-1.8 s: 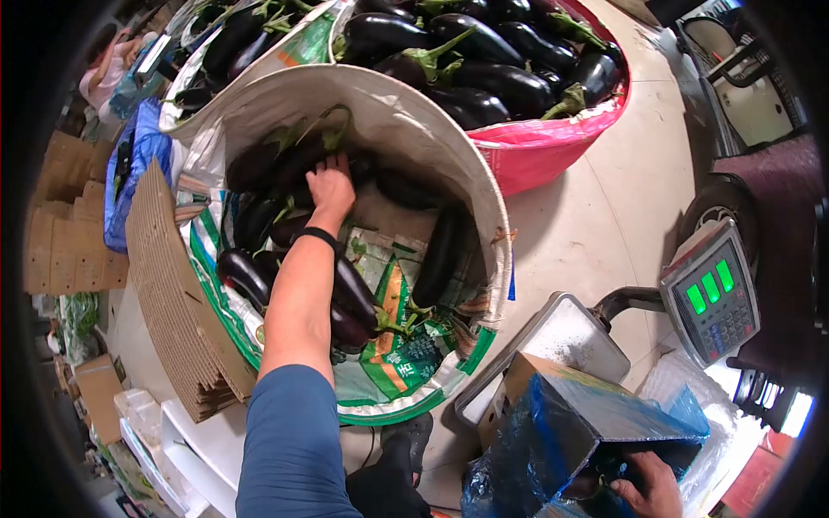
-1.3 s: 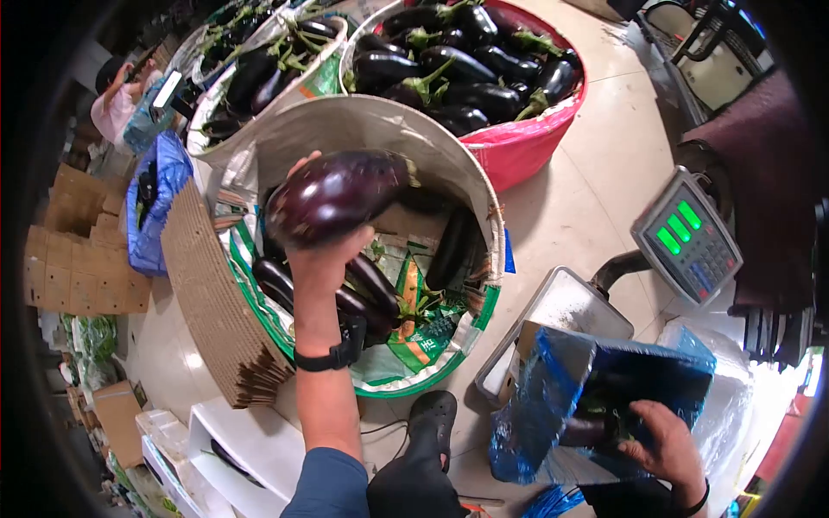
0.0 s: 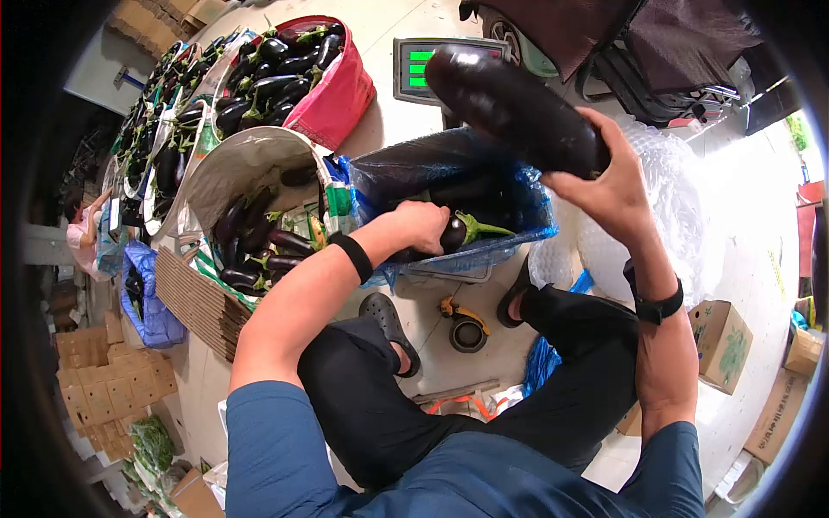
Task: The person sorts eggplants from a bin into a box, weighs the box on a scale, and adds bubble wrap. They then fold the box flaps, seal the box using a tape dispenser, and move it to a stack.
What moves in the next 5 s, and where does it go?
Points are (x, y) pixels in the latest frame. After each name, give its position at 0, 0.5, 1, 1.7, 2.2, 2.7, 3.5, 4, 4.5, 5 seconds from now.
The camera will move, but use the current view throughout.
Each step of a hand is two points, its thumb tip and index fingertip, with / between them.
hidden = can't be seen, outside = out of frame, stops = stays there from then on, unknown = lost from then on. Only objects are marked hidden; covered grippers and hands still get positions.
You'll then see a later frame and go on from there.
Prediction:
large dark purple eggplant: (518, 111) (515, 141) (445, 170) (462, 163) (427, 194) (429, 212) (435, 211) (435, 211) (435, 211) hidden
smaller purple eggplant with green stem: (444, 233) (267, 143) (274, 243) (316, 246) stops
blue plastic liner bag: (451, 202) (451, 202) (451, 202) (451, 202) (451, 202) (451, 202) (457, 209) (452, 203) (450, 199) (446, 185)
left hand: (438, 252)/(432, 223) (224, 129)/(274, 100) (261, 220)/(261, 224) (447, 239)/(451, 217) (473, 242)/(462, 246) (438, 247)/(412, 246) (394, 268)/(397, 261) (403, 274)/(401, 259) (377, 249)/(381, 245) (434, 152)/(408, 129)
right hand: (551, 173)/(577, 118) (553, 178)/(561, 121) (491, 198)/(482, 137) (502, 192)/(505, 133) (457, 208)/(465, 161) (464, 223)/(465, 190) (543, 235)/(536, 221) (511, 253)/(507, 236) (538, 228)/(543, 212) (469, 123)/(462, 122)

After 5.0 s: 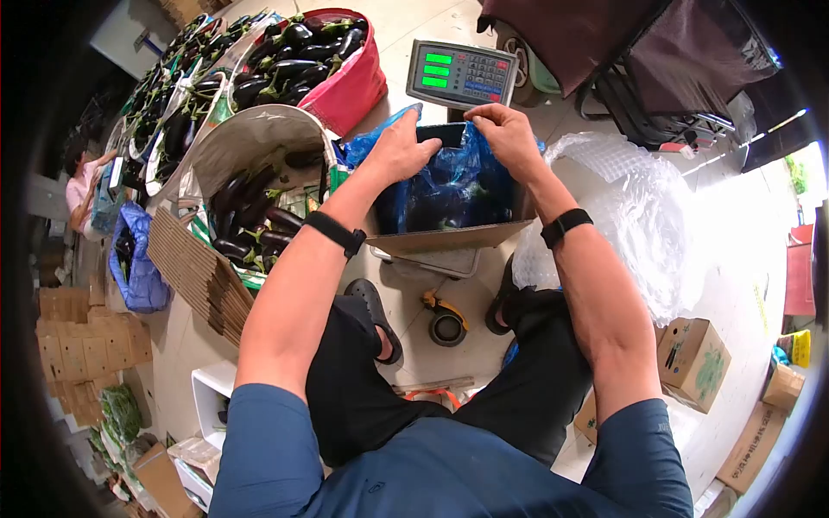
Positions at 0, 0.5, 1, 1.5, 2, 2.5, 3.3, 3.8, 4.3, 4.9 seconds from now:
blue plastic liner bag: (444, 175) (427, 171) (443, 162) (416, 163) (413, 179) (439, 200) (469, 186) (467, 188) (463, 160) (463, 160)
bubble wrap sheet: hidden hidden hidden hidden hidden hidden hidden (545, 250) (623, 268) (639, 368)
roll of bubble wrap: (622, 223) (622, 223) (622, 223) (622, 223) (622, 223) (622, 223) (622, 223) (622, 223) (667, 237) (646, 236)
left hand: (438, 140)/(417, 118) (387, 76)/(384, 64) (452, 188)/(439, 166) (466, 210)/(466, 174) (428, 236)/(424, 230) (402, 191)/(401, 195) (434, 212)/(446, 178) (457, 193)/(448, 166) (591, 210)/(611, 215) (637, 182)/(632, 193)
right hand: (472, 118)/(467, 117) (545, 164)/(539, 163) (507, 116)/(502, 126) (448, 185)/(455, 184) (393, 178)/(405, 166) (471, 191)/(466, 192) (489, 159)/(489, 142) (524, 225)/(534, 228) (620, 267)/(615, 267) (661, 339)/(663, 335)

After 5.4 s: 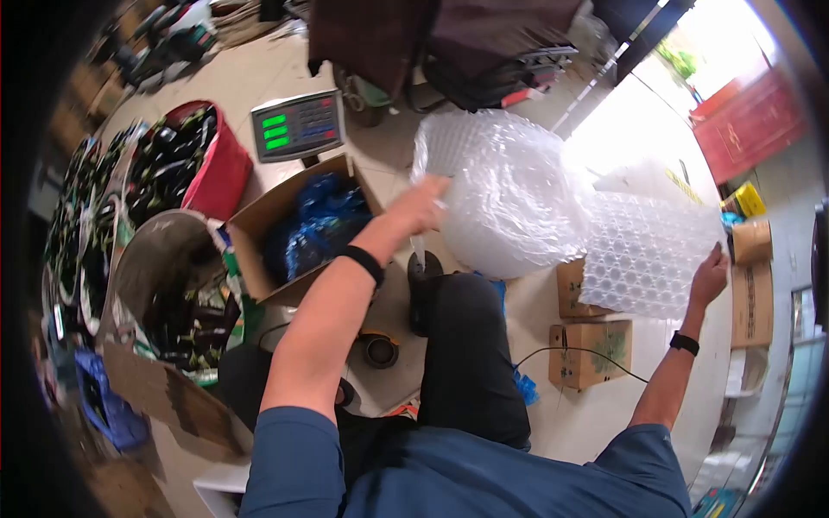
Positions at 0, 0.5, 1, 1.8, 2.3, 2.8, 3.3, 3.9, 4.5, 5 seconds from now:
cardboard box with eggplant print: (306, 231) (306, 231) (306, 231) (304, 230) (309, 233) (306, 241) (312, 240) (311, 239) (311, 238) (309, 252)
bubble wrap sheet: (648, 255) (246, 244) (272, 236) (305, 213) (291, 221) (291, 221) hidden hidden hidden hidden
roll of bubble wrap: (508, 192) (479, 190) stops
yellow tape dispenser: (377, 348) (377, 348) (377, 348) (377, 348) (377, 348) (377, 348) (377, 348) (371, 330) (346, 180) (358, 174)
left hand: (446, 209)/(447, 180) (214, 171)/(254, 175) (247, 243)/(243, 232) (335, 254)/(340, 227) (315, 226)/(296, 183) (316, 243)/(319, 214) (318, 232)/(304, 206) (324, 225)/(314, 199) (332, 225)/(306, 194) (325, 244)/(311, 204)
right hand: (716, 244)/(711, 255) (299, 300)/(316, 285) (280, 223)/(293, 215) (349, 161)/(348, 155) (334, 223)/(330, 213) (335, 251)/(331, 214) (329, 216)/(331, 190) (380, 340)/(378, 328) (356, 196)/(351, 183) (350, 193)/(353, 186)

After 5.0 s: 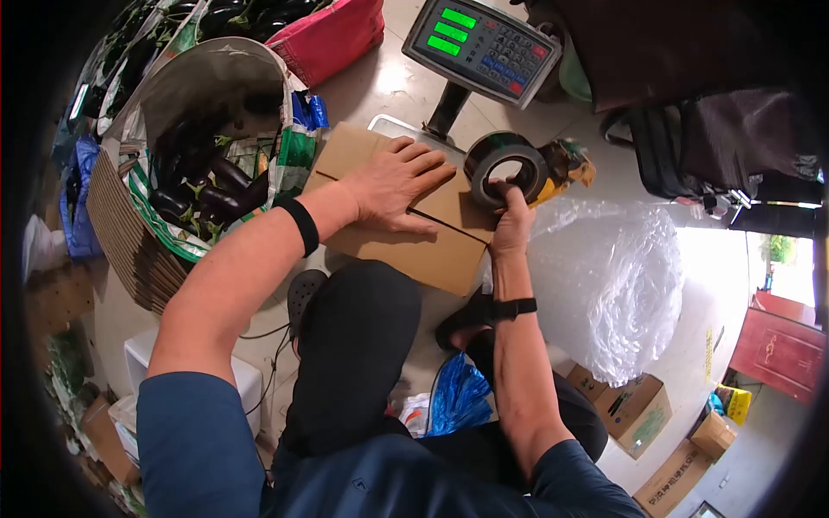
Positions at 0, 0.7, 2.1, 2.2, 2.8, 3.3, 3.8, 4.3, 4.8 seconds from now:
cardboard box with eggplant print: (399, 210) (384, 220) stops
yellow tape dispenser: (528, 172) (502, 198) (428, 208) (424, 209) (416, 207) (406, 207) (378, 202) (389, 204) (402, 206)
left hand: (433, 226)/(447, 161) (428, 175)/(415, 164) (352, 176)/(364, 193) (352, 181)/(365, 196) (347, 160)/(342, 166) (268, 143)/(265, 149) (285, 167)/(284, 168) (308, 177)/(308, 181) (329, 180)/(331, 184)
right hand: (501, 184)/(509, 176) (475, 211)/(481, 198) (437, 241)/(471, 191) (439, 238)/(468, 190) (436, 238)/(460, 190) (438, 244)/(451, 185) (424, 239)/(414, 173) (437, 236)/(425, 180) (439, 240)/(445, 189)

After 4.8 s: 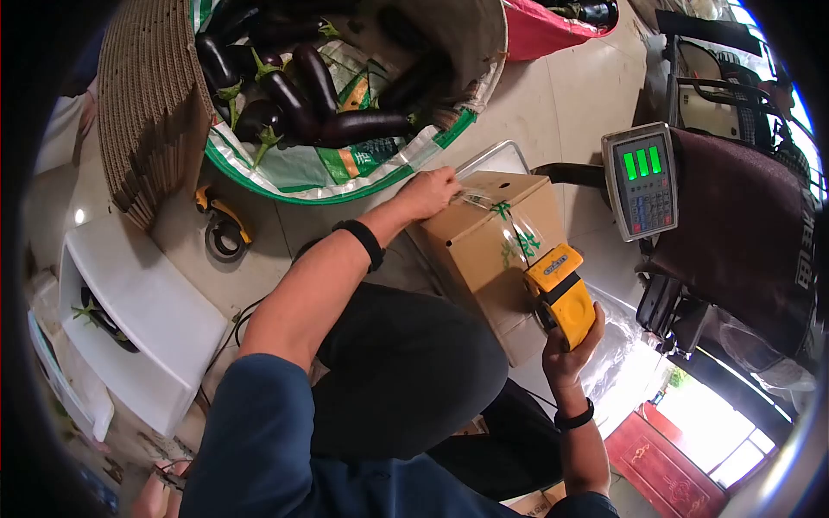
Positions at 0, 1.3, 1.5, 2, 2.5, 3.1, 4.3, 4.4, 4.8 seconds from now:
cardboard box with eggplant print: (492, 256) (497, 257) (502, 260) (502, 263) (503, 269) (510, 270) (498, 260) (499, 262) (492, 255)
yellow tape dispenser: (560, 295) (550, 293) (547, 292) (550, 303) (556, 296) (578, 359) (570, 372) (563, 367) (538, 347)
left hand: (459, 185)/(451, 186) (486, 257)/(554, 221) (499, 260)/(560, 228) (503, 258)/(552, 227) (535, 266)/(574, 229) (525, 297)/(568, 254) (537, 343)/(571, 310) (538, 343)/(573, 309) (545, 362)/(580, 327)
right hand: (561, 330)/(598, 309) (553, 331)/(598, 305) (550, 336)/(596, 302) (556, 348)/(594, 313) (565, 341)/(603, 301) (585, 387)/(611, 364) (575, 397)/(595, 382) (571, 393)/(590, 377) (540, 371)/(560, 356)

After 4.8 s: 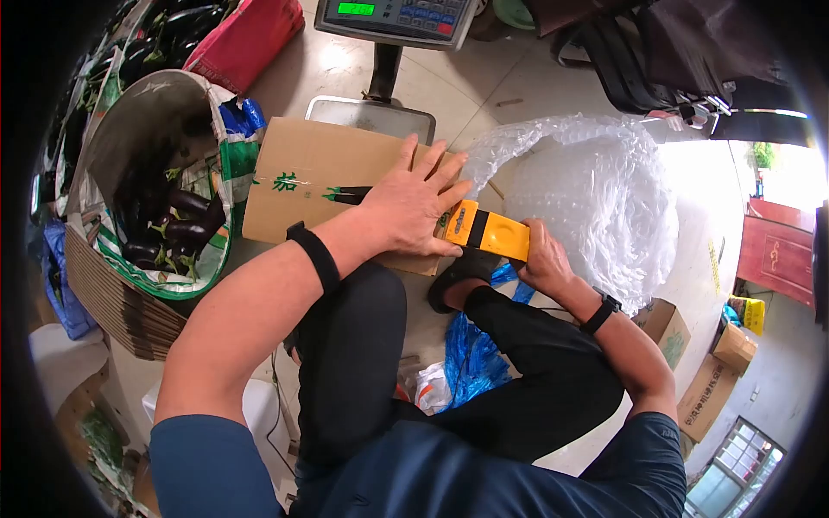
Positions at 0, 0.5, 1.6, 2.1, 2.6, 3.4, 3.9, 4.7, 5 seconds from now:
cardboard box with eggplant print: (350, 194) (356, 193) (394, 203) (403, 209) (353, 192) (309, 195) (307, 166) (322, 185) (320, 184)
yellow tape dispenser: (487, 232) (485, 233) (440, 217) (471, 214) (510, 206) (401, 134) (438, 162) (429, 184) (432, 178)
left hand: (455, 249)/(468, 178) (482, 198)/(472, 173) (461, 185)/(457, 148) (465, 185)/(459, 148) (269, 135)/(279, 132) (242, 205)/(274, 200) (265, 156)/(231, 115) (259, 126)/(248, 105) (257, 126)/(248, 107)
right hand: (517, 255)/(523, 222) (507, 258)/(511, 212) (456, 228)/(453, 210) (439, 218)/(439, 211) (518, 215)/(515, 209) (401, 149)/(392, 139) (433, 172)/(426, 164) (436, 169)/(425, 154) (408, 149)/(417, 163)

